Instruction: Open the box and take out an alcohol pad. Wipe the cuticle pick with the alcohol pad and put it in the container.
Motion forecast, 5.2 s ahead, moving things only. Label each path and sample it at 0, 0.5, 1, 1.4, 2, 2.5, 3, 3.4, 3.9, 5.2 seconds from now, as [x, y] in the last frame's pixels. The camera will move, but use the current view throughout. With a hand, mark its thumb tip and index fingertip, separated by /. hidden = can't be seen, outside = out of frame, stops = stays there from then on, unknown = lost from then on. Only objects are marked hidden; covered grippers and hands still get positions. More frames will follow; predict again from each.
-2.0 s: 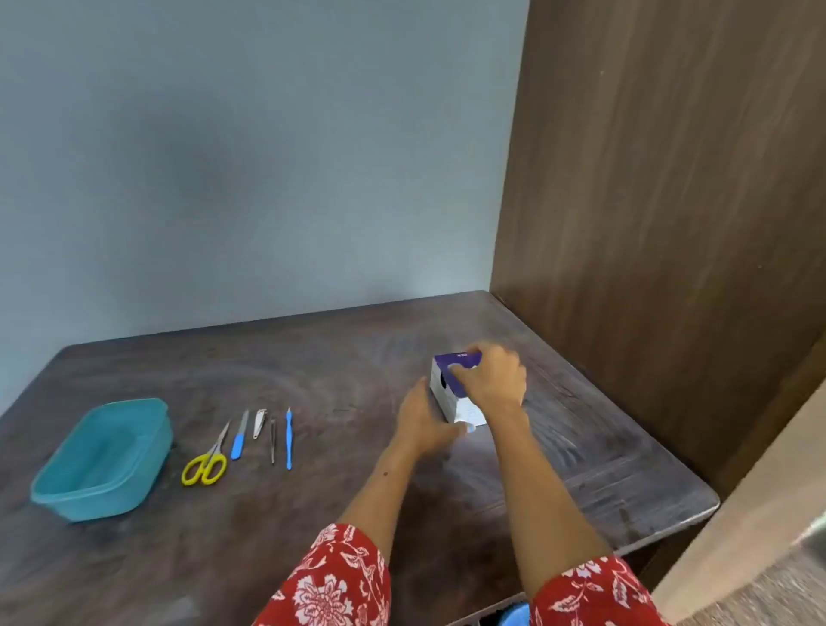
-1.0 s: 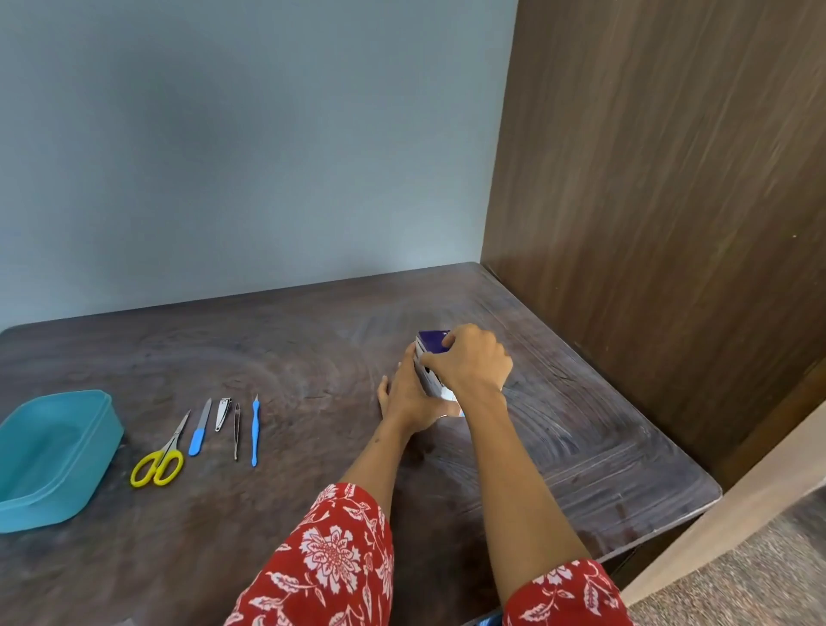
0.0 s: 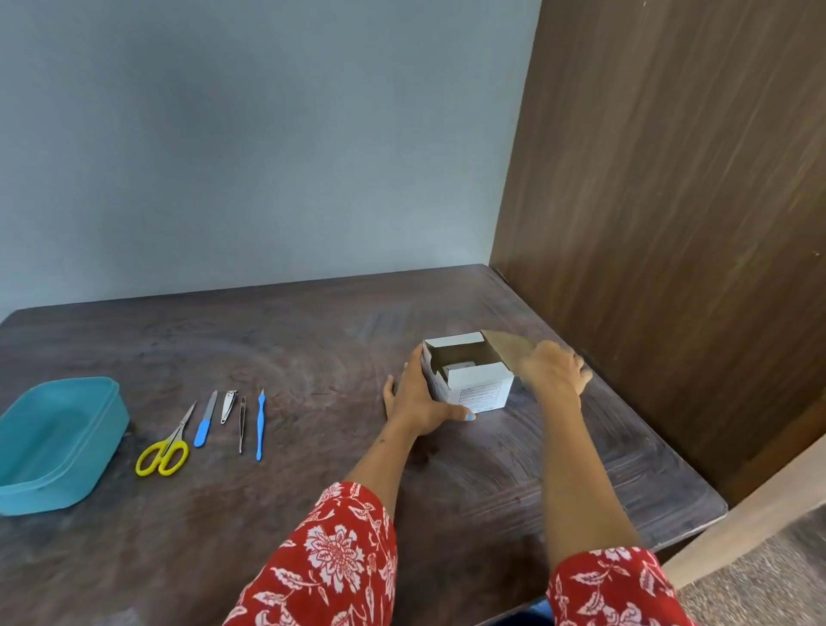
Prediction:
small white alcohol pad: hidden hidden hidden hidden [455, 361] [478, 321] hidden hidden hidden [299, 388]
left hand: [474, 408]/[423, 340] [471, 412]/[416, 341] [466, 410]/[417, 341] [468, 410]/[416, 342] [475, 411]/[421, 342] [474, 410]/[424, 341] [474, 406]/[422, 340] [474, 410]/[425, 340] [469, 404]/[419, 342] [252, 410]/[257, 394]
right hand: [535, 364]/[545, 354] [462, 359]/[462, 347] [460, 368]/[460, 359] [462, 362]/[462, 351] [474, 351]/[449, 351] [491, 334]/[480, 317] [581, 332]/[568, 353] [509, 314]/[499, 324] [448, 364]/[462, 350] [309, 389]/[306, 369]

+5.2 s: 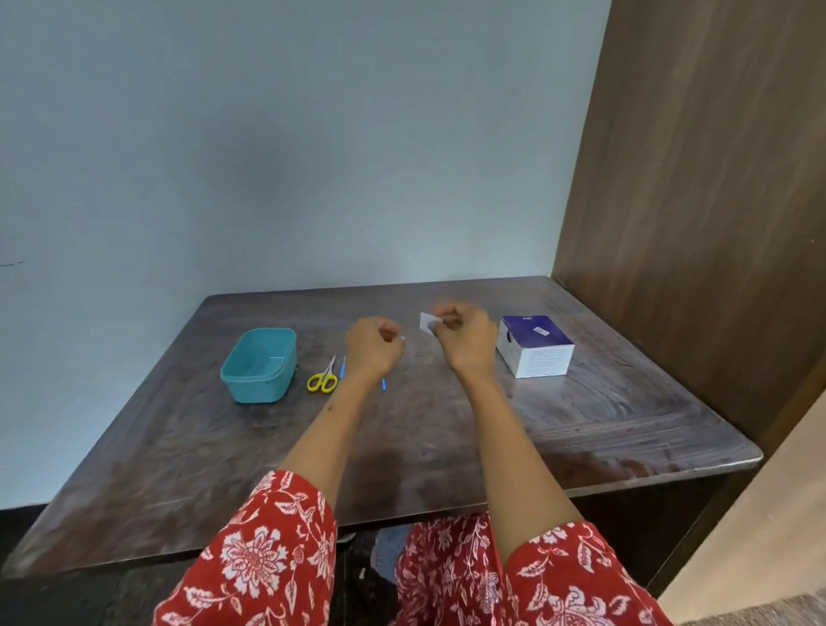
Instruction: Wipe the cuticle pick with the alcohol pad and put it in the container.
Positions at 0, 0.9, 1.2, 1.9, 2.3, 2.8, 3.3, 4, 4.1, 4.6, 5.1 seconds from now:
small white alcohol pad: [429, 324] [399, 342] [414, 343] [395, 335] [396, 333] [392, 339] stops
blue cuticle pick: [383, 381] [392, 365] [394, 352] [392, 334] stops
left hand: [398, 337]/[398, 331] [376, 367]/[374, 370] [378, 355]/[375, 357] [389, 351]/[390, 340] [396, 366]/[397, 349] [391, 361]/[392, 348] [398, 359]/[399, 355] stops
right hand: [435, 325]/[433, 313] [404, 345]/[401, 339] [421, 346]/[415, 336] [402, 336]/[398, 332] [397, 338]/[401, 333] [394, 345]/[397, 341] [395, 348]/[397, 342] [400, 347]/[413, 331] [399, 349]/[412, 333] [397, 348]/[410, 331] [395, 351]/[404, 336]

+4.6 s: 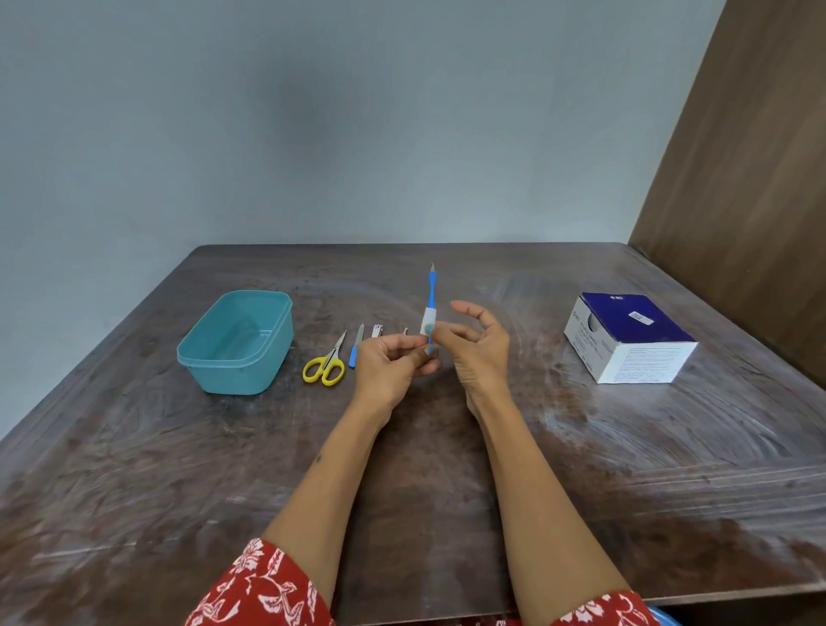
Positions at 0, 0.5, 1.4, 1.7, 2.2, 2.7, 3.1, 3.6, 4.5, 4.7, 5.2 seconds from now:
small white alcohol pad: [427, 320] [428, 324] [428, 322] [428, 323] [430, 320] [416, 334] [404, 355] [404, 357] [406, 353] [401, 366] [407, 356]
blue cuticle pick: [431, 310] [432, 309] [432, 308] [432, 307] [434, 308] [416, 319] [402, 326] [403, 328] [406, 332] [400, 331] [407, 317]
left hand: [432, 349]/[433, 342] [431, 349]/[433, 342] [432, 350]/[434, 342] [429, 348]/[432, 341] [430, 351]/[433, 342] [409, 319]/[415, 315] [403, 321]/[410, 318] [404, 321]/[413, 321] [405, 323]/[413, 322] [403, 320]/[409, 319] [409, 325]/[410, 317]
right hand: [430, 330]/[450, 306] [428, 335]/[441, 313] [426, 330]/[434, 320] [427, 332]/[433, 319] [426, 324]/[443, 304] [411, 338]/[432, 315] [401, 362]/[413, 342] [398, 364]/[413, 342] [401, 361]/[423, 333] [398, 373]/[416, 346] [401, 360]/[428, 337]

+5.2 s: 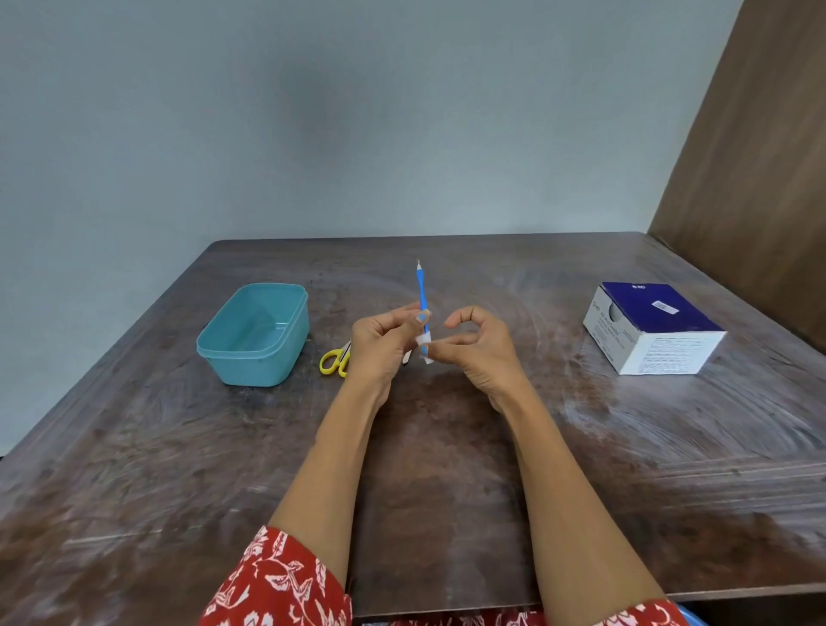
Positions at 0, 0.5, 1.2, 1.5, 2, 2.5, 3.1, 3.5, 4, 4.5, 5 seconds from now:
small white alcohol pad: [425, 347] [428, 342] [430, 343] [430, 343] [424, 353] [453, 321] [448, 312] [453, 311] [456, 310] [468, 304] [469, 304]
blue cuticle pick: [423, 308] [425, 310] [428, 309] [429, 309] [423, 312] [415, 304] [450, 322] [455, 328] [456, 330] [462, 338] [463, 341]
left hand: [426, 316]/[426, 308] [428, 322]/[432, 319] [432, 320]/[435, 317] [432, 319]/[433, 312] [426, 321]/[427, 315] [419, 316]/[422, 315] [448, 330]/[454, 325] [455, 344]/[460, 335] [454, 349]/[460, 340] [461, 355]/[463, 348] [463, 359]/[466, 351]
right hand: [419, 352]/[445, 328] [420, 344]/[447, 320] [421, 341]/[447, 315] [423, 340]/[450, 312] [417, 351]/[443, 321] [451, 326]/[470, 313] [450, 317]/[451, 304] [451, 320]/[473, 300] [455, 317]/[482, 298] [464, 313]/[496, 296] [465, 313]/[493, 297]

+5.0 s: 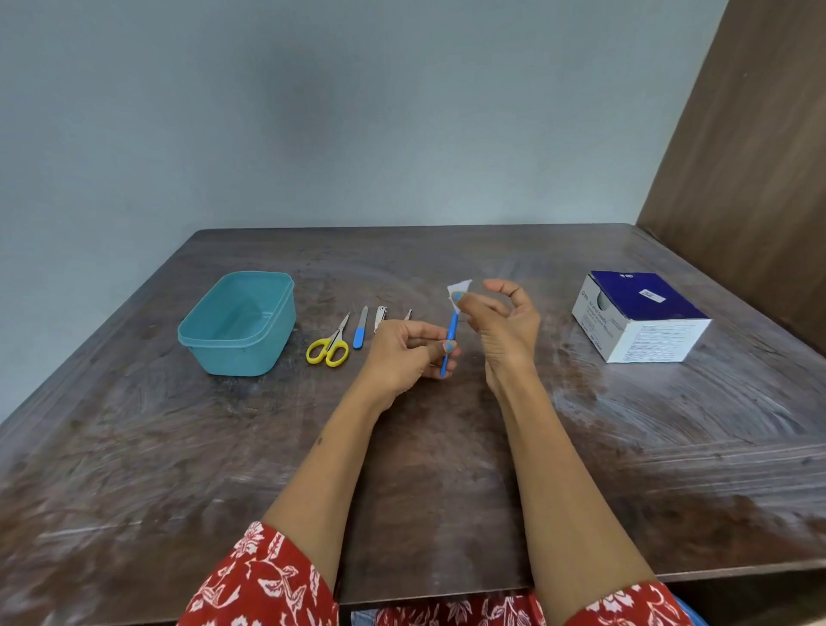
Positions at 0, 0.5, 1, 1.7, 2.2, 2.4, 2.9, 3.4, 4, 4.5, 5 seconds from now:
small white alcohol pad: [458, 292] [455, 294] [472, 285] [456, 289] [448, 298] [440, 307] [440, 305] [434, 312] [437, 306] [423, 329] [416, 337]
blue cuticle pick: [452, 329] [450, 330] [457, 331] [445, 319] [446, 321] [442, 317] [444, 297] [440, 296] [441, 302] [422, 318] [415, 318]
left hand: [452, 347]/[454, 339] [451, 346]/[452, 341] [451, 351]/[454, 344] [445, 337]/[449, 329] [445, 336]/[451, 327] [440, 334]/[443, 326] [439, 340]/[441, 330] [437, 340]/[437, 331] [441, 345]/[440, 333] [418, 306]/[418, 298] [411, 303]/[412, 293]
right hand: [453, 301]/[482, 286] [450, 302]/[479, 286] [465, 289]/[504, 279] [453, 294]/[460, 282] [445, 297]/[447, 290] [437, 304]/[438, 299] [437, 300]/[441, 294] [431, 311]/[433, 306] [434, 305]/[438, 298] [415, 321]/[415, 319] [407, 333]/[408, 333]

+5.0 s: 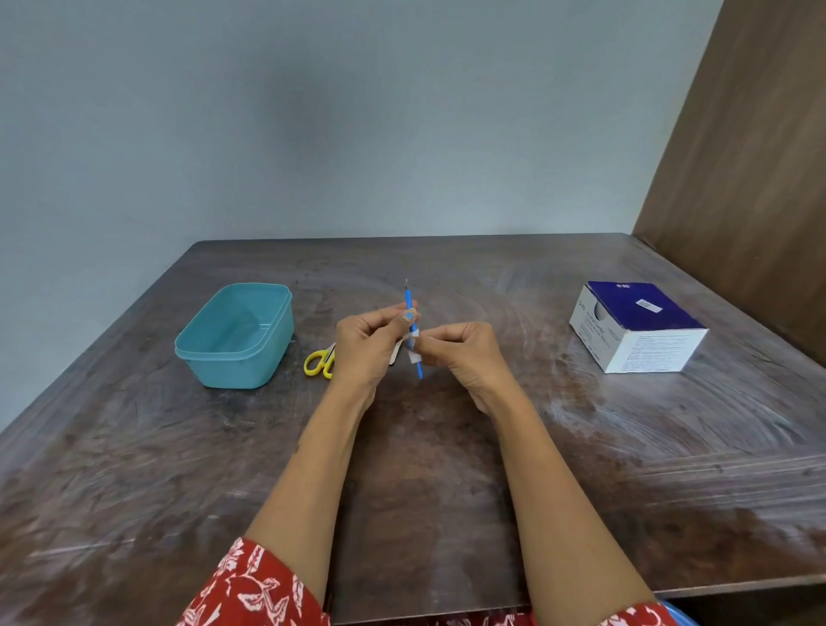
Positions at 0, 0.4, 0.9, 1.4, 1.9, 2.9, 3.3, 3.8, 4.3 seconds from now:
small white alcohol pad: [414, 348] [409, 356] [405, 366] [403, 359] [410, 348] [453, 307] [458, 309] [478, 307] [458, 317]
blue cuticle pick: [413, 329] [403, 321] [402, 320] [403, 304] [410, 305] [446, 342] [448, 346] [437, 324] [234, 275]
left hand: [409, 315]/[410, 304] [403, 309]/[405, 304] [401, 307]/[405, 305] [407, 310]/[409, 309] [413, 313]/[414, 311] [448, 346]/[450, 346] [450, 351]/[450, 352] [438, 335]/[438, 334] [244, 285]/[226, 300]
right hand: [405, 345]/[406, 345] [402, 353]/[403, 350] [400, 364]/[401, 364] [396, 354]/[398, 353] [403, 341]/[404, 339] [454, 300]/[452, 299] [460, 300]/[458, 306] [481, 300]/[477, 304] [462, 306]/[463, 306]

